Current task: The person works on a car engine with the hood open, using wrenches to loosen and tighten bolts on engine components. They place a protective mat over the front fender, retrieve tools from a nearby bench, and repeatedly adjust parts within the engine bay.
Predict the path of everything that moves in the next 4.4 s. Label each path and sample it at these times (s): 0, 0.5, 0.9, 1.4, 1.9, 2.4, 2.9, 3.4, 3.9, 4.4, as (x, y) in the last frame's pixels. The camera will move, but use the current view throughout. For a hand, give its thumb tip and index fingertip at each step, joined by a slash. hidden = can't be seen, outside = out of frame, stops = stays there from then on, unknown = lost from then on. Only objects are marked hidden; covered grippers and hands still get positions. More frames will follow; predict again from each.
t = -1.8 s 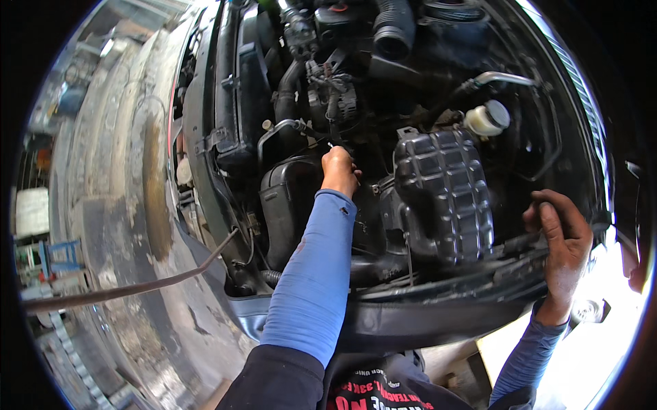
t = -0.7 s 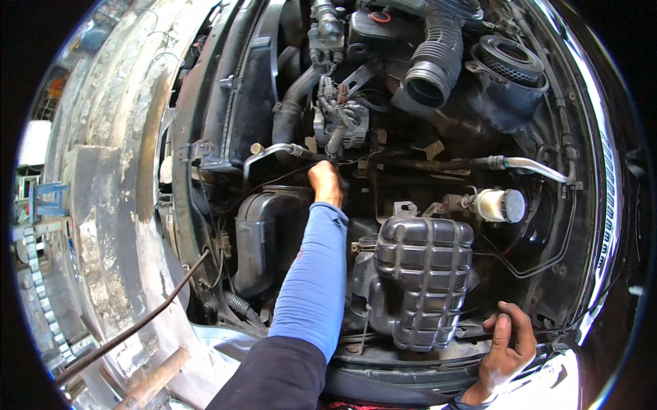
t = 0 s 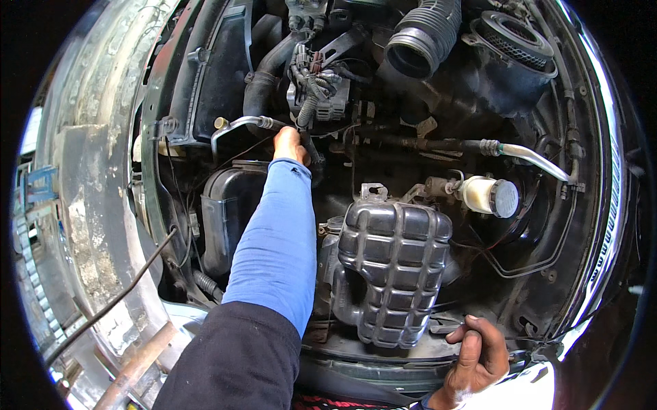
silver combination wrench: hidden hidden (292, 181) (333, 79) (375, 80) (397, 185) (385, 204) (384, 117) (348, 105) (347, 102)
left hand: (293, 131)/(304, 129) (297, 136)/(302, 134) (302, 197)/(312, 171) (328, 96)/(356, 97) (275, 83)/(275, 80) (310, 38)/(312, 43) (278, 43)/(284, 46) (285, 42)/(280, 42) (285, 99)/(283, 94) (284, 96)/(282, 96)
right hand: (472, 333)/(472, 317) (473, 333)/(473, 316) (370, 246)/(370, 221) (324, 158)/(316, 127) (365, 102)/(378, 114) (398, 193)/(399, 182) (389, 197)/(390, 179) (392, 126)/(392, 122) (346, 108)/(358, 99) (342, 101)/(356, 96)

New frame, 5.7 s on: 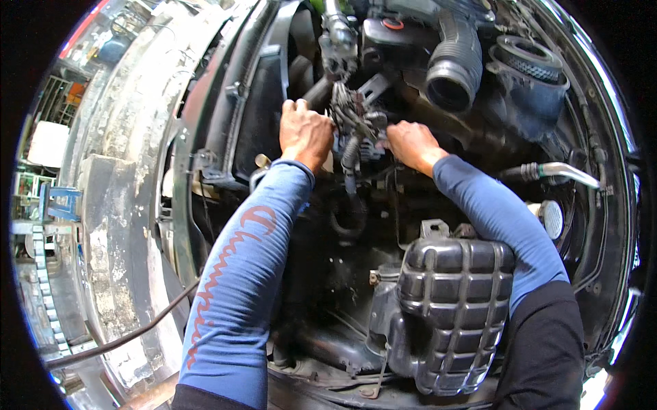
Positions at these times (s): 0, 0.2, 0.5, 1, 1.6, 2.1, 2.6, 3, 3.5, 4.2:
silver combination wrench: (383, 142) (379, 144) (383, 141) (386, 140) (404, 148) (421, 155) (400, 167) (413, 173) hidden hidden
left hand: (321, 127)/(314, 131) (316, 128)/(310, 131) (317, 127)/(314, 124) (321, 124)/(318, 127) (317, 138)/(313, 140) (333, 181)/(331, 170) (339, 180)/(344, 181) (348, 204)/(350, 197) (346, 190)/(341, 184) (324, 191)/(331, 187)
right hand: (383, 145)/(395, 142) (379, 144)/(391, 143) (385, 141)/(393, 140) (385, 140)/(397, 140) (390, 148)/(394, 150) (437, 161)/(439, 157) (420, 172)/(421, 171) (434, 174)/(428, 180) (392, 183)/(395, 183) (396, 193)/(385, 180)

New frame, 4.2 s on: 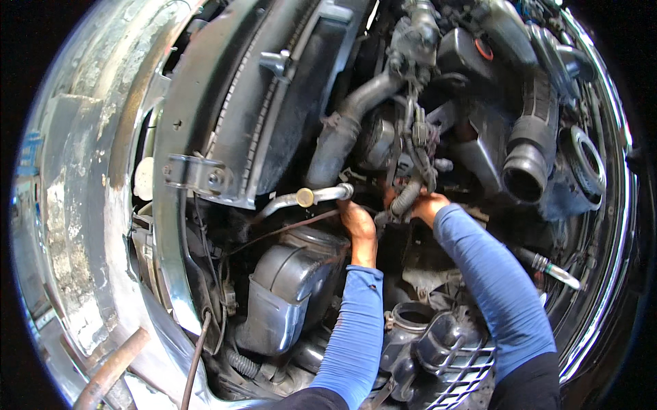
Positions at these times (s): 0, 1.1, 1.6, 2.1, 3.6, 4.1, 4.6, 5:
left hand: (340, 191)/(343, 183) (335, 178)/(345, 178) (339, 171)/(348, 168) (368, 182)/(361, 175) (365, 186)/(356, 179) (370, 199)/(364, 192) (365, 199)/(361, 194) (357, 194)/(356, 189)
right hand: (403, 204)/(395, 186) (385, 198)/(378, 184) (383, 205)/(374, 182) (378, 199)/(365, 178) (382, 199)/(376, 186) (380, 211)/(378, 193) (381, 216)/(373, 198) (379, 209)/(374, 195)

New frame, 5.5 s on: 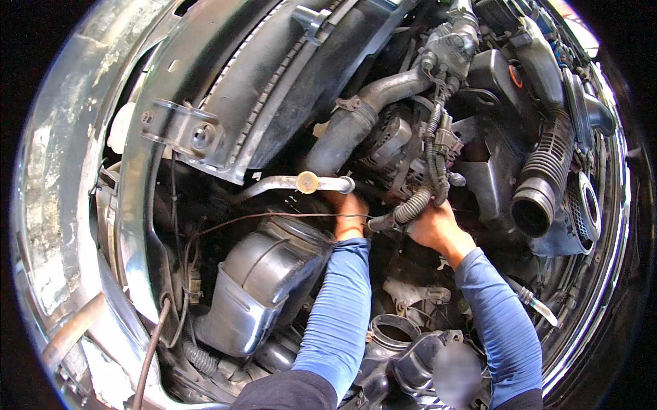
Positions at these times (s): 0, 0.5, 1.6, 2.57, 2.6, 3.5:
silver combination wrench: hidden hidden (442, 288) (312, 191) (324, 188) hidden
left hand: (339, 173)/(342, 168) (335, 165)/(341, 170) (397, 240)/(410, 255) (295, 203)/(291, 189) (296, 202)/(292, 187) (331, 161)/(328, 153)
right hand: (392, 213)/(397, 196) (432, 218)/(436, 214) (446, 328)/(449, 317) outside outside unknown

